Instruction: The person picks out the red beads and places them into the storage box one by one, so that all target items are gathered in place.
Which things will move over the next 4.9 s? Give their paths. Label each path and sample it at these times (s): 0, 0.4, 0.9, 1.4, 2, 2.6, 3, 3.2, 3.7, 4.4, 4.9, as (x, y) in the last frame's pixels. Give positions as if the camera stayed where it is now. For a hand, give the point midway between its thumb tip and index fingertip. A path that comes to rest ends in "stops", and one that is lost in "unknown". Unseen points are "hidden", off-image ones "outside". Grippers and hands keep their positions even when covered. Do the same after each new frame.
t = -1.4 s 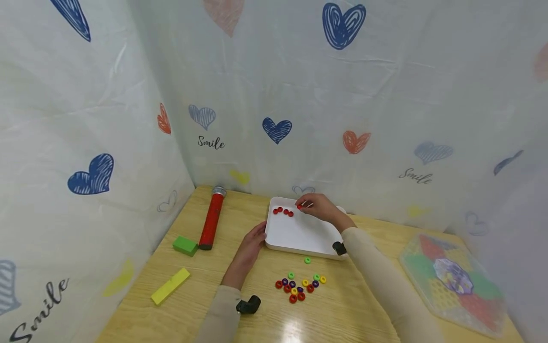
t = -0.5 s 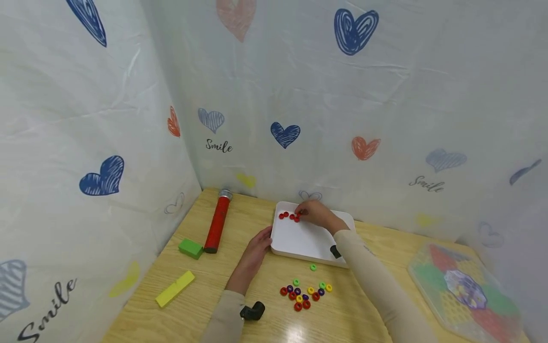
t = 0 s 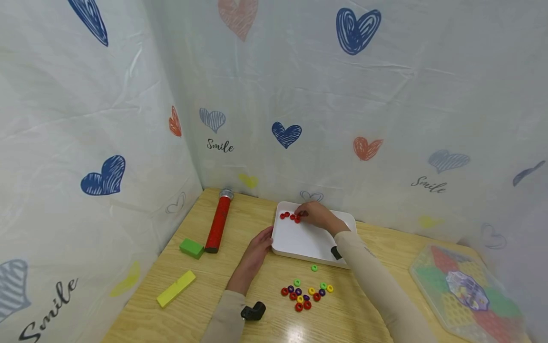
red bead: (317, 297) (317, 297) (317, 297) (317, 297) (317, 297) (318, 297) (317, 300) (316, 301) (318, 300) (324, 254) (324, 231)
right hand: (296, 218) (300, 217) (304, 228) (309, 251) (314, 285) (315, 302) (314, 306) (312, 306) (313, 303) (322, 258) (321, 234)

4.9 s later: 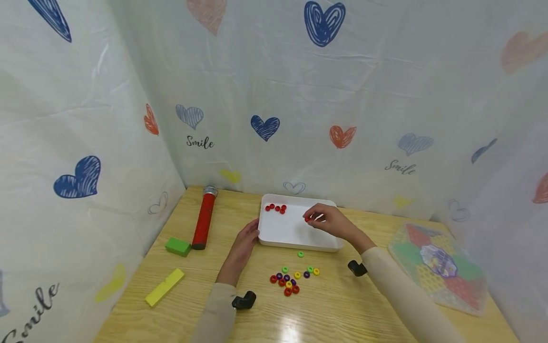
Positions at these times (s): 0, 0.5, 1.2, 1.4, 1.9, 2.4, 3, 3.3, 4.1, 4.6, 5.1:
red bead: (307, 219) (302, 207) (297, 205) (296, 204) (291, 208) (290, 209) hidden hidden (291, 210) stops
right hand: (304, 223) (298, 212) (295, 208) (294, 209) (289, 212) (288, 213) (287, 218) (281, 228) (268, 268) (265, 281) (266, 286)

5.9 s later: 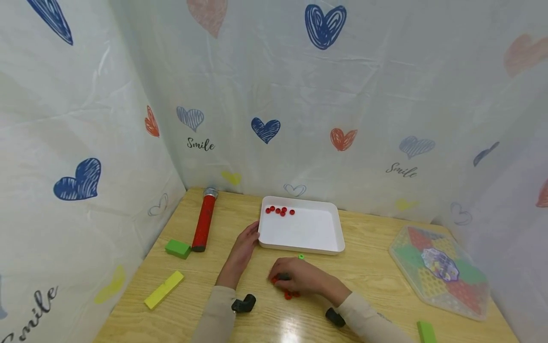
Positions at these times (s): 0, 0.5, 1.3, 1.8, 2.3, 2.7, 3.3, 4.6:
red bead: (274, 279) (286, 254) (308, 222) (308, 213) (306, 209) (303, 209) (301, 210) (301, 212)
right hand: (269, 285) (281, 259) (304, 225) (304, 217) (301, 213) (299, 213) (297, 216) (290, 237)

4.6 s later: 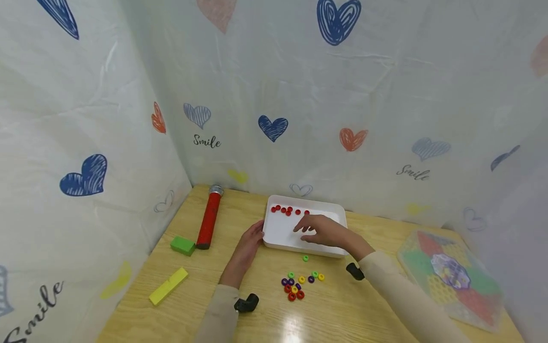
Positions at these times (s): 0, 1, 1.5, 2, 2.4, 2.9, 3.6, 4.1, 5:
red bead: (287, 289) (287, 289) (287, 290) (286, 292) (284, 294) (288, 278) (306, 228) (313, 209) (318, 208)
right hand: (296, 238) (282, 291) (281, 296) (280, 300) (278, 303) (282, 285) (301, 232) (309, 212) (315, 209)

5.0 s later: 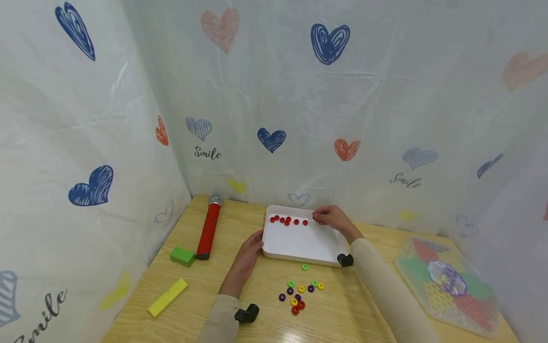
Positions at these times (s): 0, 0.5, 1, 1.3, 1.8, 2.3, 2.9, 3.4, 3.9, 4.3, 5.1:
red bead: (301, 305) (301, 305) (301, 305) (301, 305) (301, 305) (301, 305) (301, 305) (301, 305) (301, 305) (301, 304) (312, 282)
right hand: (313, 217) (312, 222) (311, 223) (311, 224) (313, 223) (314, 224) (310, 259) (304, 291) (300, 306) (298, 310) (310, 287)

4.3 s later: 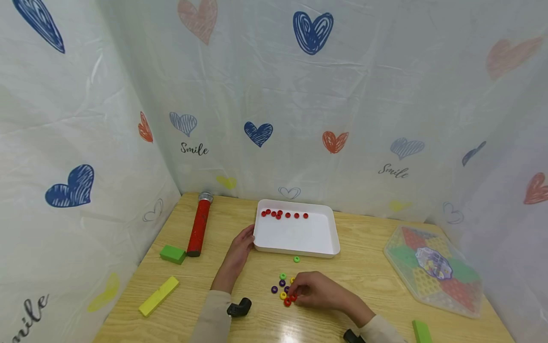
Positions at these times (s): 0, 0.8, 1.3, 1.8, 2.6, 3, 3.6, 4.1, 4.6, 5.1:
red bead: (293, 297) (303, 275) (319, 244) (320, 226) (316, 213) (315, 211) (313, 215) stops
right hand: (289, 303) (301, 280) (315, 248) (317, 230) (313, 216) (312, 215) (311, 218) (311, 218) (311, 214) (297, 232)

